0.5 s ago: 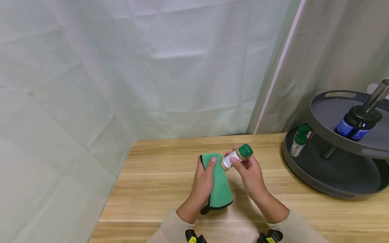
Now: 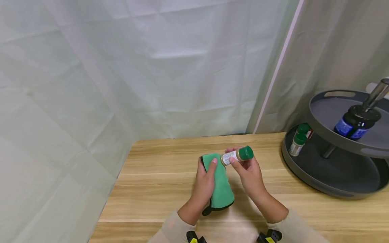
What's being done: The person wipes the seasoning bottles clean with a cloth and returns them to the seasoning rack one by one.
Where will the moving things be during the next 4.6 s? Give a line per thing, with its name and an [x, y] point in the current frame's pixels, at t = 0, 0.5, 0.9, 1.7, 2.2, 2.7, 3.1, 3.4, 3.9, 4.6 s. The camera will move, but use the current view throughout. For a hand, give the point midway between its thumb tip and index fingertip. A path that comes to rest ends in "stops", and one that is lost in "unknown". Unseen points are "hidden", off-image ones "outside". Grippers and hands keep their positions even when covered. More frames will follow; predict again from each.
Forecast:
green-capped seasoning bottle: [236, 156] [237, 156] [234, 159] [236, 157] [238, 156] [235, 160] [234, 161] [235, 159] [237, 155] [261, 145]
green cloth with black trim: [219, 182] [221, 184] [218, 182] [218, 182] [221, 184] [218, 183] [216, 181] [216, 181] [215, 180] [197, 172]
left hand: [208, 158] [209, 159] [206, 157] [205, 157] [210, 159] [208, 158] [205, 156] [203, 156] [204, 156] [188, 146]
right hand: [225, 154] [226, 155] [224, 157] [226, 156] [227, 154] [224, 157] [224, 158] [225, 157] [227, 153] [253, 145]

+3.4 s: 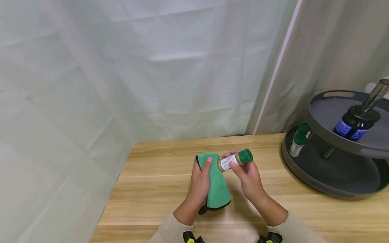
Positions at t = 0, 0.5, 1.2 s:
green-capped seasoning bottle: [235, 161] [237, 157] [261, 146]
green cloth with black trim: [216, 182] [215, 181] [198, 174]
left hand: [203, 157] [204, 157] [188, 148]
right hand: [225, 158] [227, 154] [253, 146]

